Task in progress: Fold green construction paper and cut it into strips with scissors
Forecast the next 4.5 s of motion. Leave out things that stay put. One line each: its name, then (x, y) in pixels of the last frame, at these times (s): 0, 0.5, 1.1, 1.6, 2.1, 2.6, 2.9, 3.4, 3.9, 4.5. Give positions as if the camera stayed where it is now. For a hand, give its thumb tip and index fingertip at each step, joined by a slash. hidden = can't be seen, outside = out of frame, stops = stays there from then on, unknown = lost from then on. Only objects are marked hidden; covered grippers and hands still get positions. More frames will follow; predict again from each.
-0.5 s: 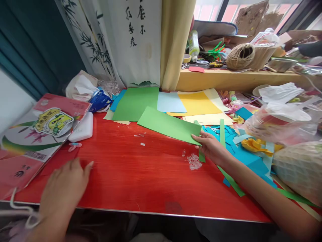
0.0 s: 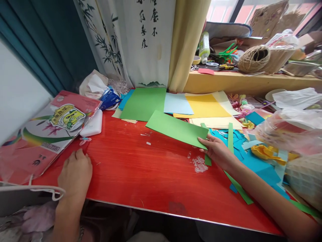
long green paper rectangle: (177, 130) (179, 140) (179, 131) (180, 128) (179, 131) stops
small red paper square: (70, 151) (113, 138) (155, 125) (159, 125) (160, 129) (157, 130) (157, 134) (160, 132) stops
left hand: (89, 155)/(87, 147) (146, 145)/(153, 138) (155, 124)/(152, 126) (155, 124)/(150, 130) (155, 125)/(153, 130) (151, 120)/(153, 130) (159, 130)/(157, 131) (156, 130)/(153, 132) (156, 129)/(147, 132) (157, 131)/(155, 130)
right hand: (198, 139)/(200, 135) (195, 143)/(194, 140) (202, 136)/(197, 132) (205, 132)/(198, 127) (203, 134)/(197, 130) (202, 135)/(199, 133) (199, 137)/(196, 135) (202, 134)/(197, 130) (202, 135)/(198, 135) (203, 133)/(200, 134)

